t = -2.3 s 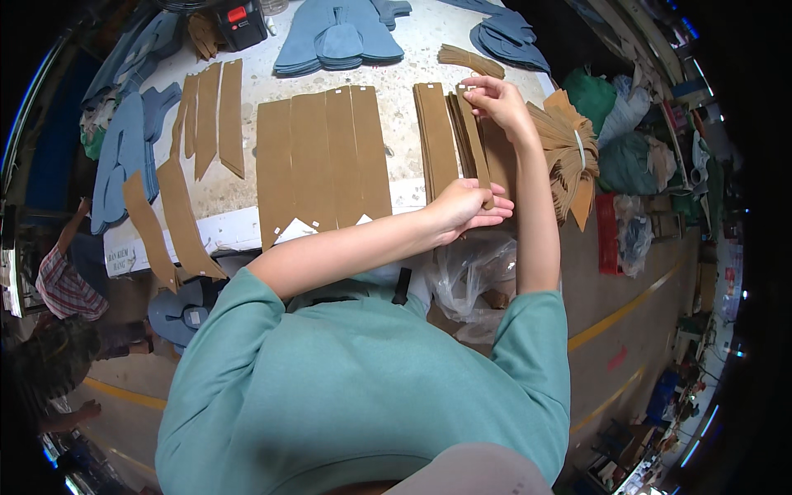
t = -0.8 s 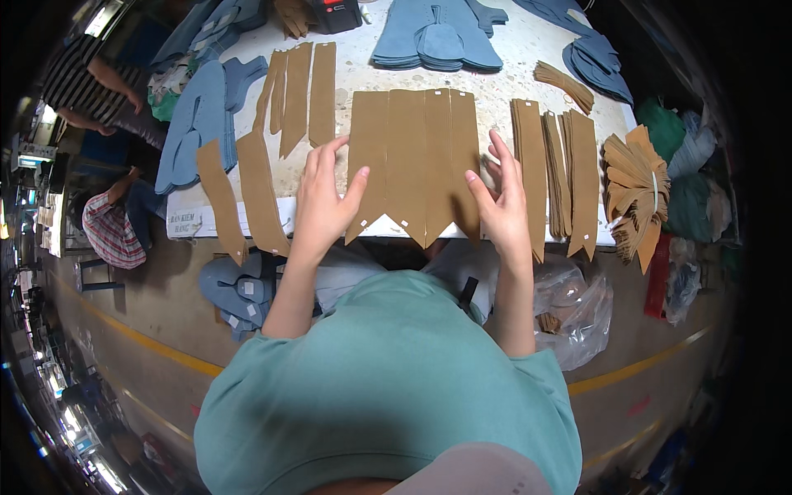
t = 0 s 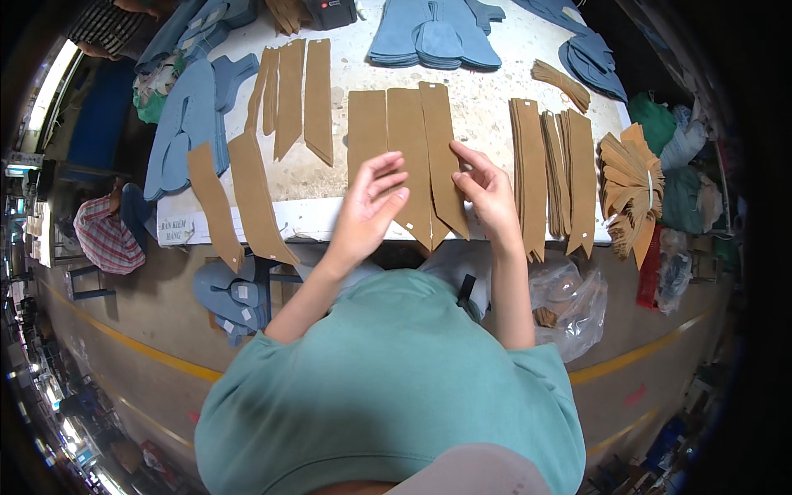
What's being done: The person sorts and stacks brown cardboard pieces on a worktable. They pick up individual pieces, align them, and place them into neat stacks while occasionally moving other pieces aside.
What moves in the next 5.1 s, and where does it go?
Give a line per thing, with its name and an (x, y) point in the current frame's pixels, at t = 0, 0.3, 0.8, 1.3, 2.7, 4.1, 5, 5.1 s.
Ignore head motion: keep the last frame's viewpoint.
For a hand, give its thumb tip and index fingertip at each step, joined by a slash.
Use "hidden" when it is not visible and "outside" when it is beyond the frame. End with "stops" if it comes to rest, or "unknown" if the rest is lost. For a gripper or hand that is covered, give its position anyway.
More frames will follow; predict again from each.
brown pointed strip with white sticker: (443, 158) (441, 162) (439, 165) (439, 165) (533, 173) stops
wide brown pointed strip: (366, 148) (366, 148) (366, 148) (366, 148) (386, 167) (378, 182) (586, 178) (586, 179)
left hand: (404, 193)/(395, 157) (419, 205)/(414, 168) (355, 179)/(351, 156) (340, 178)/(342, 165) (355, 170)/(343, 145) (380, 216)/(390, 197) (406, 217)/(417, 210) (406, 218)/(417, 211)
right hand: (453, 176)/(451, 144) (454, 183)/(460, 147) (448, 149)/(455, 117) (449, 177)/(448, 143) (487, 208)/(510, 165) (411, 189)/(406, 158) (590, 199)/(594, 176) (590, 198)/(594, 175)

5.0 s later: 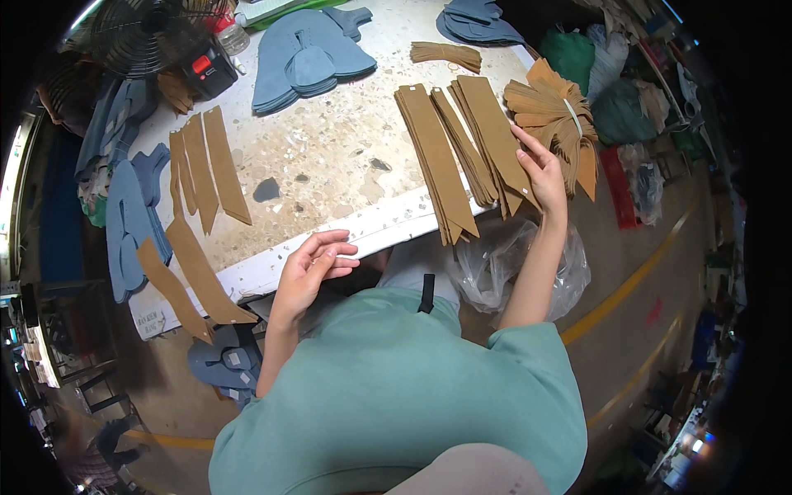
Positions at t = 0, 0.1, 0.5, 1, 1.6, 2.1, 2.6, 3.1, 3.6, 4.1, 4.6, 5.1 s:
narrow stack of brown strips: (464, 146) (464, 146) (464, 146) (464, 146) (464, 146) (460, 128) (459, 141) (468, 153) (463, 150) (454, 136) (458, 146) (457, 144)
stack of brown pointed strips: (494, 146) (494, 146) (494, 146) (494, 146) (485, 130) (487, 126) (496, 136) (492, 140) (478, 138) stops
left hand: (332, 246)/(344, 234) (333, 247)/(344, 235) (335, 248)/(346, 236) (166, 277)/(164, 267) (203, 264)/(204, 254) (400, 109)/(407, 95) (435, 107)/(453, 107) (449, 106)/(459, 102) (437, 123)/(449, 112) (417, 133)/(404, 111) (430, 173)/(406, 128) (432, 170)/(411, 126)
right hand: (515, 154)/(511, 129) (515, 153)/(512, 129) (513, 184)/(522, 152) (515, 168)/(514, 142) (486, 146)/(489, 135) (467, 158)/(471, 135) (467, 173)/(473, 140) (498, 145)/(501, 120) (484, 150)/(484, 124) (471, 174)/(474, 146) (454, 125)/(450, 106) (461, 121)/(452, 103)

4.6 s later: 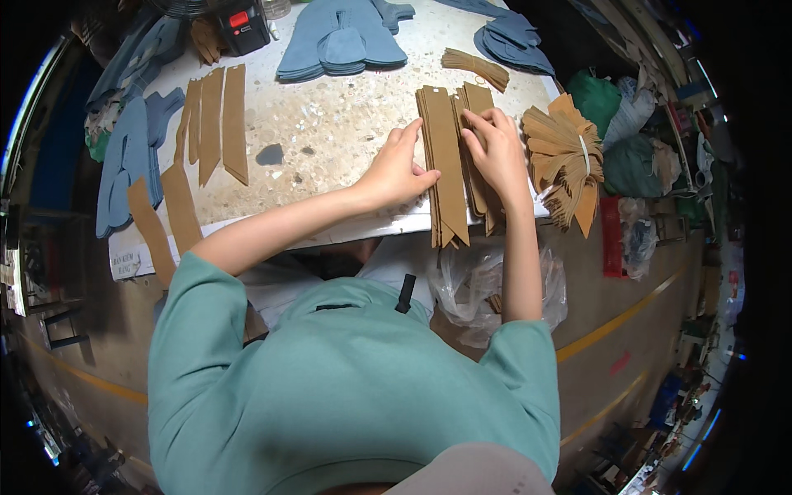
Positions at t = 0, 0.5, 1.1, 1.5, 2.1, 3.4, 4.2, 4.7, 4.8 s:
brown angled-tip strip: (150, 230) (150, 230) (150, 230) (150, 230) (164, 232) (280, 183) (278, 181) (284, 177) (284, 177)
brown angled-tip strip: (181, 210) (181, 210) (181, 210) (181, 210) (160, 233) (275, 159) (290, 175) (290, 165) (292, 169)
left hand: (434, 175)/(421, 127) (437, 172)/(426, 126) (372, 319)/(380, 311) outside (162, 243)/(149, 243) (275, 206)/(265, 174) (204, 171)/(201, 157) (322, 202)/(299, 152) (323, 202)/(299, 152)
right hand: (468, 134)/(469, 116) (475, 133)/(472, 114) (480, 163)/(484, 137) (388, 153)/(384, 129) (215, 280)/(190, 266) (349, 221)/(338, 216) (328, 140)/(323, 128) (327, 169)/(313, 140) (328, 167)/(314, 138)

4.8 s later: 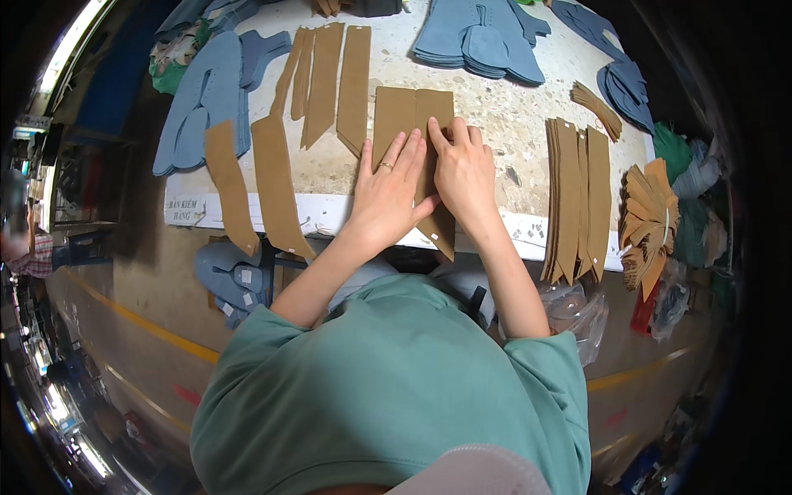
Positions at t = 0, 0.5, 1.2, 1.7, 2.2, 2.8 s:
left hand: (432, 199)/(420, 141) (429, 201)/(422, 142) (433, 196)/(419, 139) (449, 222)/(439, 171) unknown
right hand: (446, 166)/(438, 131) (442, 175)/(438, 144) (449, 169)/(438, 140) (437, 125)/(444, 111) (427, 117)/(446, 107) (424, 83)/(439, 73)

